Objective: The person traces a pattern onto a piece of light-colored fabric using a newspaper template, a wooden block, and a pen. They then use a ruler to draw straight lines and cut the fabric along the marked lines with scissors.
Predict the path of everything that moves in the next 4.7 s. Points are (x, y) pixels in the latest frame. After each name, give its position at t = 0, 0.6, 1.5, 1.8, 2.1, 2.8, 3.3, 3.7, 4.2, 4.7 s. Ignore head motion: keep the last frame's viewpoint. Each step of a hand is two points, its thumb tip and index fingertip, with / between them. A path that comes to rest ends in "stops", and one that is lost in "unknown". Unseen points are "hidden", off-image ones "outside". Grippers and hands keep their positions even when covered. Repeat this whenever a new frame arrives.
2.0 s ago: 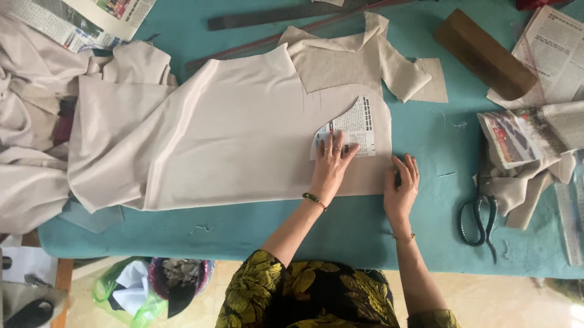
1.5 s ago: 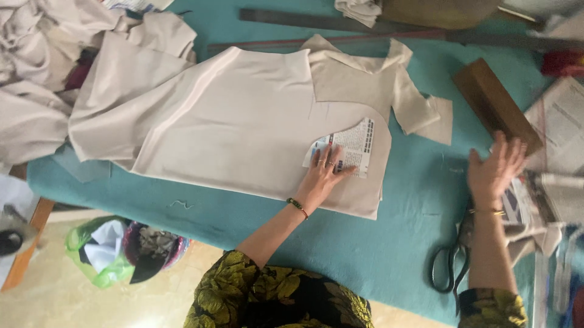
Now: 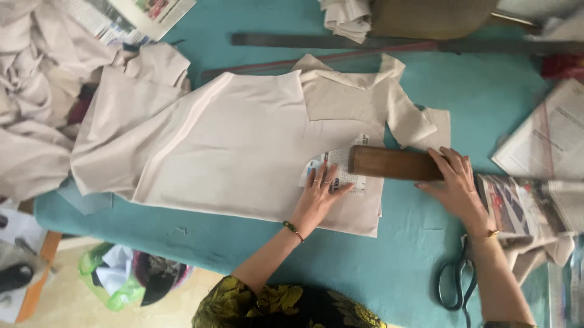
blue pen: hidden outside (494, 178) (343, 144) (324, 144) (327, 147) (341, 141) (352, 135) (360, 130) (361, 129)
left hand: (323, 196)/(354, 181) (324, 193)/(354, 185) (324, 192)/(344, 182) (328, 190)/(341, 178) (326, 190)/(339, 178) stops
right hand: (419, 185)/(429, 150) (561, 321)/(573, 314) (483, 187)/(483, 183) (342, 142)/(343, 139) (320, 145)/(321, 142) (324, 151)/(322, 148) (335, 145)/(332, 143) (347, 140)/(344, 137) (357, 133)/(354, 131) (357, 133)/(355, 131)

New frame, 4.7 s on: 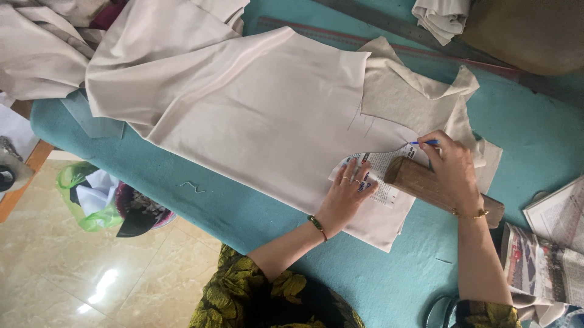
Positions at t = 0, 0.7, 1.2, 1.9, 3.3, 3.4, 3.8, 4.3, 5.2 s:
brown wooden block: (442, 190) (442, 190) (442, 190) (430, 192) (437, 193) stops
blue pen: (428, 142) (364, 158) (449, 145) (423, 190) (345, 167) (345, 167) (345, 167) (347, 163) (360, 155)
left hand: (357, 192)/(375, 185) (356, 194)/(368, 183) (369, 213)/(378, 194) (368, 211)/(380, 195) (373, 215)/(378, 194) (373, 214)/(378, 194) (373, 215)/(378, 194) (372, 215)/(380, 194) (369, 218)/(372, 182)
right hand: (422, 145)/(419, 142) (356, 161)/(355, 155) (445, 142)/(439, 140) (405, 207)/(417, 169) (335, 169)/(338, 167) (335, 168)/(339, 167) (335, 169)/(337, 167) (337, 169)/(339, 168) (350, 159)/(353, 155)

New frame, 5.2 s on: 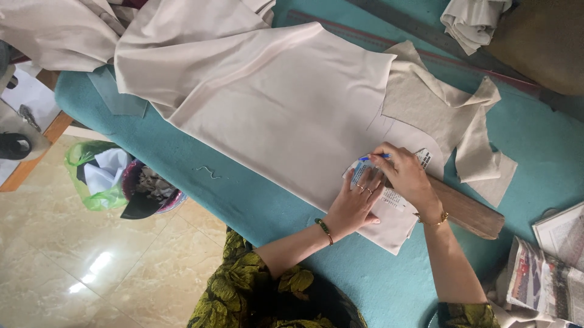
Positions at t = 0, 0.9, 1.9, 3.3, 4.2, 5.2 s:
blue pen: (377, 157) (386, 152) (418, 153) (438, 155) (454, 153) (460, 162)
right hand: (367, 159)/(370, 156) (376, 154)/(379, 153) (413, 152)/(411, 155) (430, 153)/(432, 156) (447, 150)/(449, 152) (454, 159)/(455, 160)

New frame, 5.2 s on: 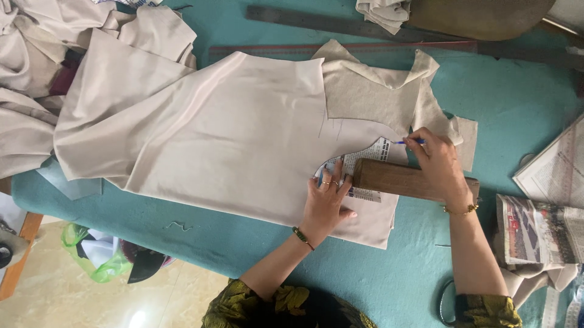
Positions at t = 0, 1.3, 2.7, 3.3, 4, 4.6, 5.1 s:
brown wooden block: (415, 181) (424, 200) (431, 209) (431, 209) (431, 209) (429, 207) (429, 194)
blue pen: (412, 141) (456, 200) (410, 151) (406, 137) (411, 171) (428, 178) (440, 170)
left hand: (353, 215)/(349, 179) (342, 188)/(346, 176) (364, 180)/(378, 153) (355, 181)/(377, 153) (359, 176)/(381, 148) (352, 171)/(363, 172) (350, 175)/(367, 167)
right hand: (405, 141)/(407, 141) (412, 218)/(418, 181) (414, 143)/(405, 153) (406, 124)/(402, 136) (413, 169)/(404, 167) (402, 225)/(426, 206) (402, 206)/(429, 188)

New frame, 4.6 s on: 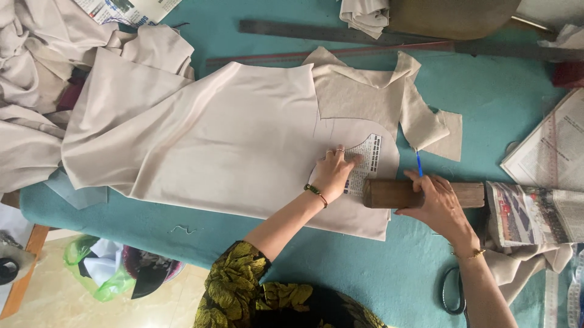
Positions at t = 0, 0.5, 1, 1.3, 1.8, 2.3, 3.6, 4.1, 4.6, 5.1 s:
brown wooden block: (422, 194) (421, 182) stops
blue pen: (420, 167) (430, 157) (395, 207) (390, 206) (390, 219) (326, 212) (323, 203) (326, 195) (387, 205) (425, 232)
left hand: (347, 165)/(358, 165) (346, 170)/(361, 161) (338, 187)/(346, 171) (338, 188)/(347, 170) (340, 188)/(347, 169) (321, 177)/(342, 170) (315, 186)/(334, 183) (314, 184)/(336, 182) (312, 182)/(335, 184) (319, 192)/(336, 185)
right hand: (399, 214)/(420, 193) (397, 195)/(420, 175) (408, 206)/(394, 206) (396, 204)/(386, 205) (392, 215)/(384, 218) (332, 214)/(325, 209) (324, 202)/(322, 199) (326, 195)/(325, 192) (393, 206)/(391, 204) (408, 231)/(408, 217)

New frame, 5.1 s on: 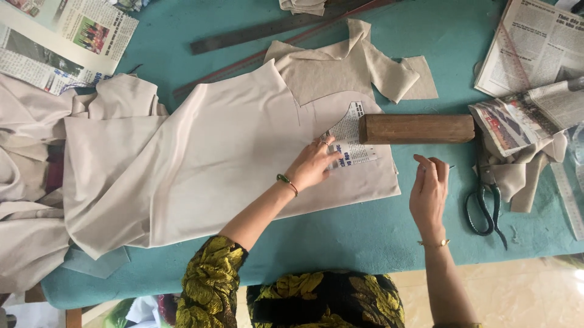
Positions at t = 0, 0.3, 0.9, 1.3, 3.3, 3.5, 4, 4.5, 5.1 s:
brown wooden block: (417, 128) (417, 127) (414, 98) (424, 75) (430, 83) stops
blue pen: (436, 165) (478, 145) hidden hidden hidden hidden hidden (434, 228) (392, 123)
long clear ruler with red markings: (539, 118) (539, 118) (539, 118) (539, 118) (471, 194) (388, 199) (379, 200) (380, 209) (377, 200)
left hand: (327, 171)/(339, 158) (343, 173)/(343, 159) (343, 167)/(343, 156) (340, 162)/(344, 158) (313, 180)/(299, 156) (343, 176)/(333, 149) (374, 170)/(366, 133) (375, 175)/(365, 135) (378, 177)/(366, 133)
right hand: (421, 170)/(416, 158) (419, 153)/(434, 112) (426, 123)/(440, 91) (420, 95)/(446, 71) (447, 304)/(441, 303) (418, 288)/(408, 303) (409, 283)/(406, 285) (456, 225)/(434, 215) (400, 125)/(390, 118)

